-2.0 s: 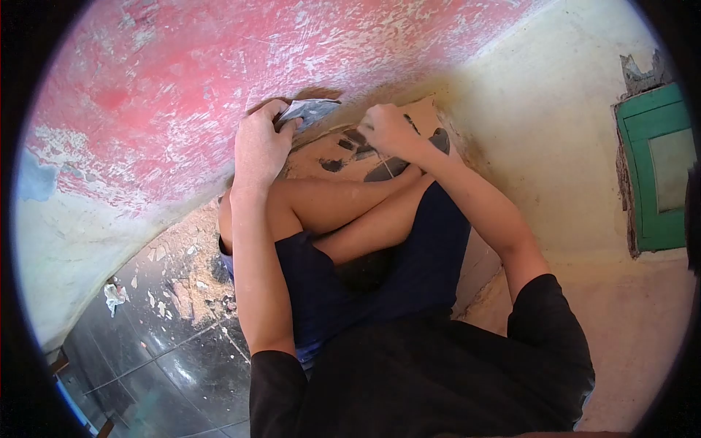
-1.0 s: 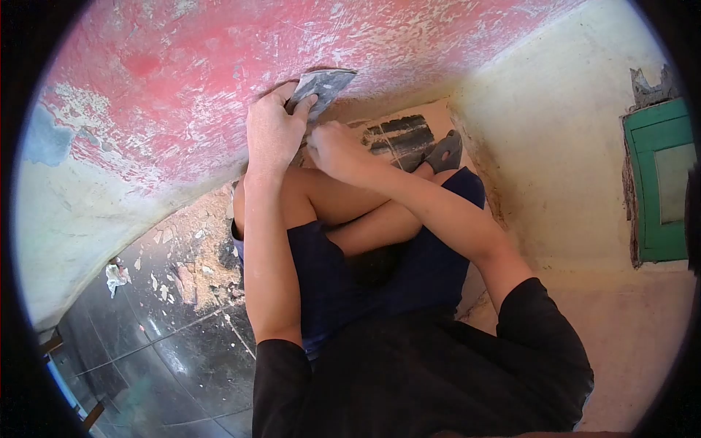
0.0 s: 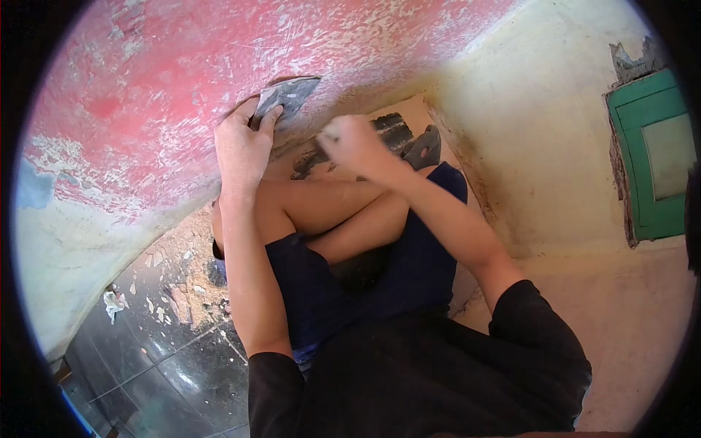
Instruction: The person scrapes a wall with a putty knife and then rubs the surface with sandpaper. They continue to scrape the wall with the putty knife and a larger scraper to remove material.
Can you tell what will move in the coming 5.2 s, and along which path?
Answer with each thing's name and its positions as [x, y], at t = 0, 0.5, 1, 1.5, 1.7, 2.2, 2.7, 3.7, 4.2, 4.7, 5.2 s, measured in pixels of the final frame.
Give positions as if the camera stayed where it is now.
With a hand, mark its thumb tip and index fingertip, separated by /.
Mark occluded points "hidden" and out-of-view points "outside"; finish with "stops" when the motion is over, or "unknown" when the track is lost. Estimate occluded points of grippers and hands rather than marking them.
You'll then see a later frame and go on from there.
folded gray sandpaper: [285, 101] [287, 97] [284, 94] [288, 89] [298, 90] [305, 91] [325, 100] [326, 101] [328, 102] [334, 108] [337, 110]
white-handled putty knife: [321, 151] [332, 159] [360, 130] [281, 157] [338, 133] [418, 108] [427, 101] [433, 95] [427, 96] [426, 96] [422, 99]
left hand: [278, 107]/[266, 106] [281, 107]/[272, 103] [273, 105]/[266, 102] [281, 99]/[270, 98] [292, 98]/[283, 93] [298, 100]/[291, 96] [318, 109]/[311, 100] [319, 109]/[311, 105] [321, 111]/[313, 105] [326, 116]/[318, 111] [331, 117]/[322, 115]
right hand: [322, 138]/[335, 140] [334, 154]/[346, 157] [356, 122]/[364, 126] [290, 159]/[299, 159] [348, 123]/[358, 129] [431, 95]/[431, 103] [436, 89]/[438, 99] [449, 85]/[452, 93] [444, 83]/[449, 91] [440, 84]/[445, 92] [437, 88]/[441, 97]

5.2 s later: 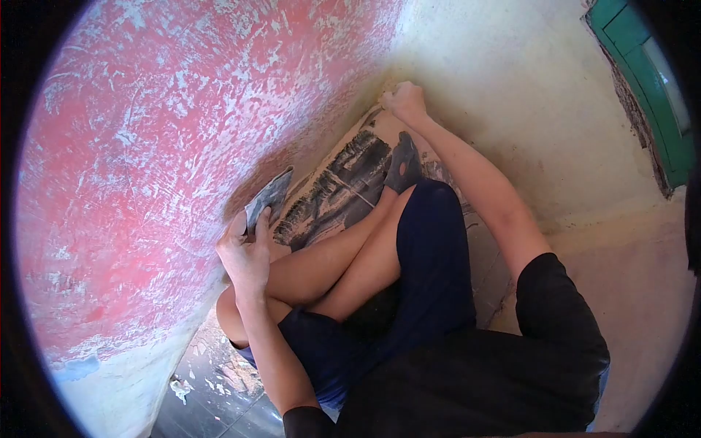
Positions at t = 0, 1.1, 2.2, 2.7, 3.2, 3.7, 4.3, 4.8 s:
folded gray sandpaper: [268, 200] [274, 202] [275, 203] [279, 201] [276, 203] [280, 203] [294, 191] [350, 163]
white-handled putty knife: [378, 111] [400, 110] [388, 110] [427, 121] [434, 126] [445, 138] stops
left hand: [264, 213]/[256, 213] [269, 213]/[260, 215] [269, 216]/[263, 216] [273, 214]/[266, 216] [272, 216]/[264, 213] [276, 217]/[267, 213] [291, 203]/[288, 201] [298, 203]/[290, 199]
right hand: [388, 90]/[398, 97] [414, 98]/[419, 105] [392, 101]/[397, 103] [437, 109]/[443, 111] [442, 110]/[452, 117] [453, 114]/[462, 125] [340, 154]/[339, 142] [346, 157]/[349, 156]

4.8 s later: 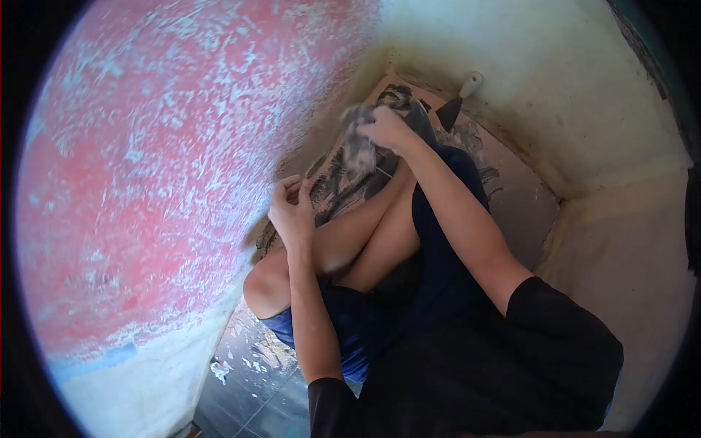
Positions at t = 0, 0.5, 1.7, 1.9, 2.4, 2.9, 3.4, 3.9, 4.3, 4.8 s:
folded gray sandpaper: [359, 137] [382, 48] [361, 76] [357, 81] [357, 78] [336, 122] [351, 76] [352, 79] [352, 89] [360, 81]
left hand: [307, 182]/[300, 179] [299, 185]/[295, 184] [303, 181]/[301, 179] [300, 182]/[298, 181] [298, 183]/[296, 182] [298, 182]/[297, 179] [301, 184]/[300, 181] [299, 182]/[295, 179] [295, 182]/[283, 175] [294, 183]/[284, 175]
right hand: [354, 132]/[358, 130] [377, 58]/[389, 43] [327, 122]/[335, 115] [344, 85]/[347, 82] [346, 79]/[350, 79] [330, 104]/[337, 102] [338, 90]/[359, 72] [346, 82]/[365, 68] [346, 91]/[355, 84] [357, 84]/[361, 77]

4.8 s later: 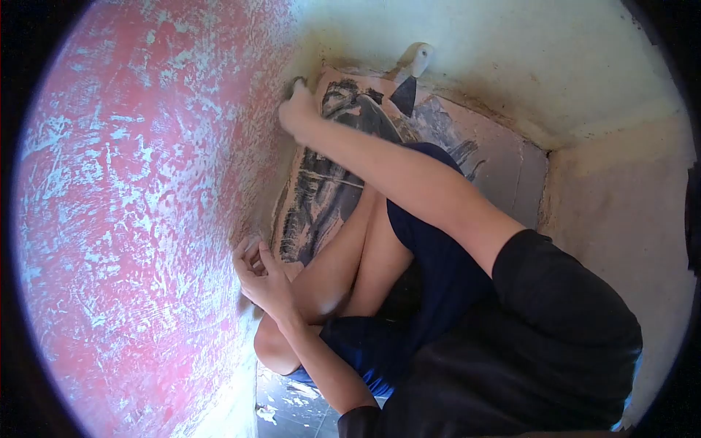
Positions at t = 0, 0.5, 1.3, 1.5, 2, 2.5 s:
folded gray sandpaper: [294, 96] [303, 104] [286, 112] [289, 109] [294, 102] [285, 111]
right hand: [290, 102]/[293, 91] [298, 84]/[306, 81] [291, 109]/[291, 96] [291, 107]/[291, 94] [296, 104]/[296, 97] [290, 107]/[291, 96]

